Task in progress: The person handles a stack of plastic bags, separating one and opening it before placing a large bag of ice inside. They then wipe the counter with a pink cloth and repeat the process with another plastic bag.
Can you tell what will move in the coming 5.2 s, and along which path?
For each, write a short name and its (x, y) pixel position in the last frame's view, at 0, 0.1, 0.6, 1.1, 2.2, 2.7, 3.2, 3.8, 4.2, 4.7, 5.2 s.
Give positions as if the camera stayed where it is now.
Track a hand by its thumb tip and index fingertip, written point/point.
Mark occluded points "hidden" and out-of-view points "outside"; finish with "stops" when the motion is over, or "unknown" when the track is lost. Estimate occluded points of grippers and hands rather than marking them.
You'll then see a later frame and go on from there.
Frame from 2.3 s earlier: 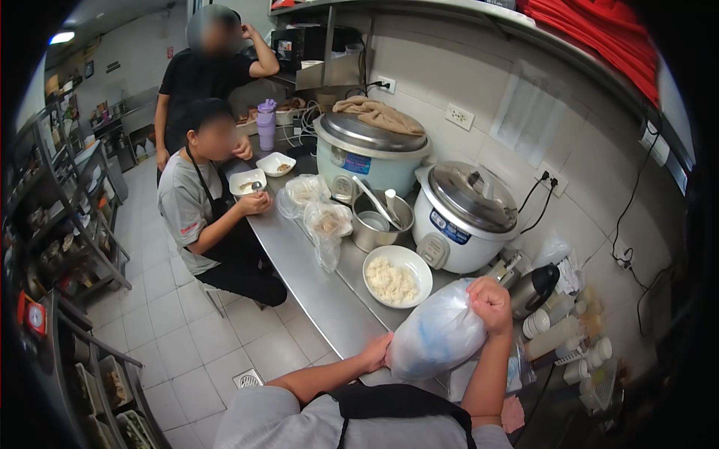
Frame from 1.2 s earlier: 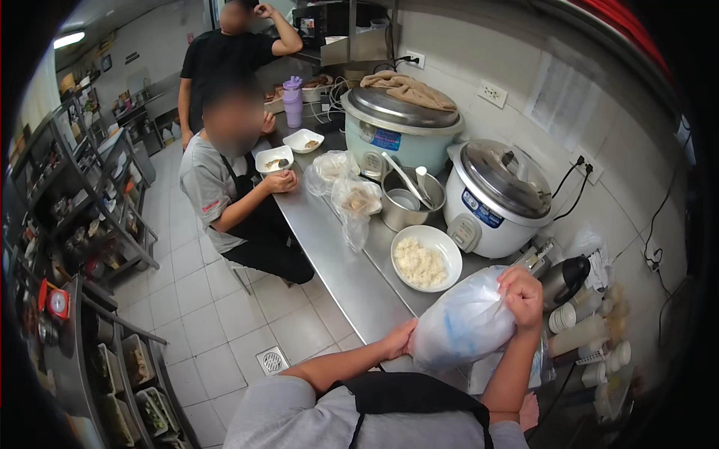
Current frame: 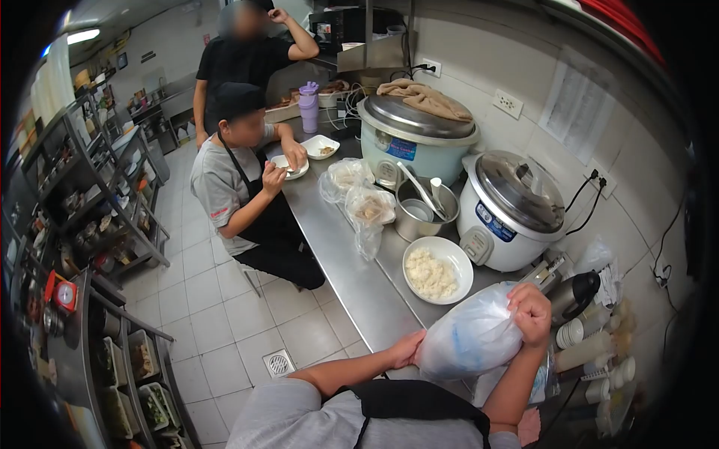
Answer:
large filled plastic bag with blue print: (471, 333) (472, 333) (472, 332) (475, 330) (458, 296) (455, 298) (465, 308) (485, 322) (489, 328) (486, 321) (483, 325)
left hand: (424, 331)/(435, 338) (424, 330)/(435, 337) (425, 330)/(437, 338) (429, 328)/(439, 334) (217, 264)/(221, 273) (326, 274)/(330, 281) (333, 340)/(332, 343) (446, 370)/(439, 322) (445, 371)/(439, 323) (445, 365)/(439, 316) (440, 372)/(437, 323)
right hand: (516, 318)/(521, 318) (516, 317)/(521, 317) (517, 317)/(521, 317) (517, 318)/(521, 316) (515, 293)/(512, 295) (510, 284)/(511, 291) (517, 303)/(517, 306) (527, 311)/(525, 310) (528, 312)/(526, 311) (536, 324)/(528, 295) (482, 338)/(480, 325)

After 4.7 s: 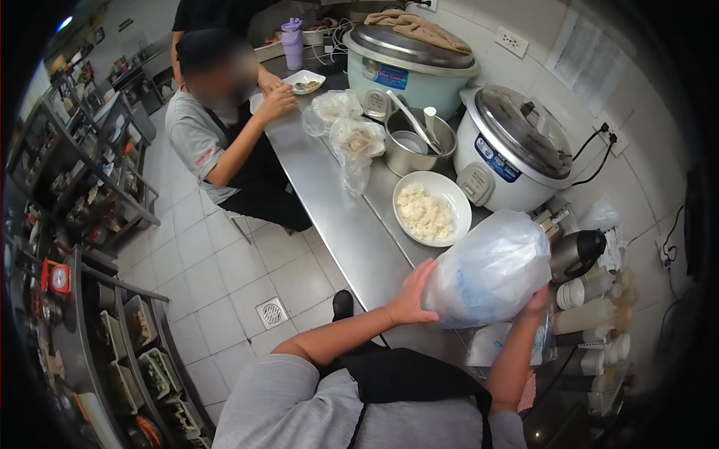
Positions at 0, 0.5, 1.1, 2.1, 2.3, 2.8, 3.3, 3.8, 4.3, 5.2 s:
flat pack of plastic bags: (503, 345) (503, 345) (511, 345) (495, 332) (496, 335) (497, 336) (507, 336) stops
single clear plastic bag: hidden hidden hidden hidden hidden (447, 358) (419, 345) (421, 335) (405, 313) (398, 315)
left hand: (440, 319)/(434, 261) (434, 326)/(432, 269) (429, 322)/(429, 274) (423, 321)/(422, 281) (422, 352)/(434, 326) (447, 357)/(451, 351) (429, 320)/(426, 322) (426, 319)/(424, 310) (424, 318)/(426, 304) (395, 312)/(391, 293)
right hand: (545, 280)/(535, 245) (481, 289)/(478, 274) (486, 353)/(498, 344) (471, 357)/(476, 353) (479, 359)/(483, 357) (442, 361)/(468, 342) (442, 373)/(477, 343) (416, 360)/(434, 337) (426, 350)/(448, 318) (422, 332)/(418, 327)

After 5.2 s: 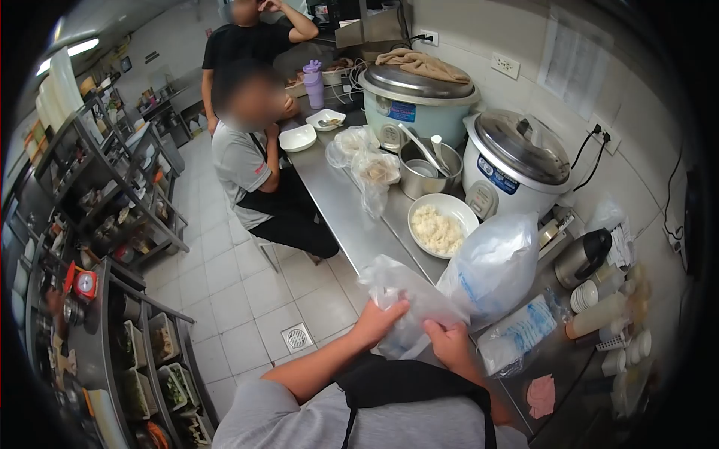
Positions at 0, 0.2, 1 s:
single clear plastic bag: (409, 305) (413, 302) (370, 302)
left hand: (406, 302)/(403, 289) (393, 301)/(393, 291) (345, 312)/(347, 307)
right hand: (430, 319)/(428, 316) (434, 318)/(429, 319) (422, 288)/(421, 289)

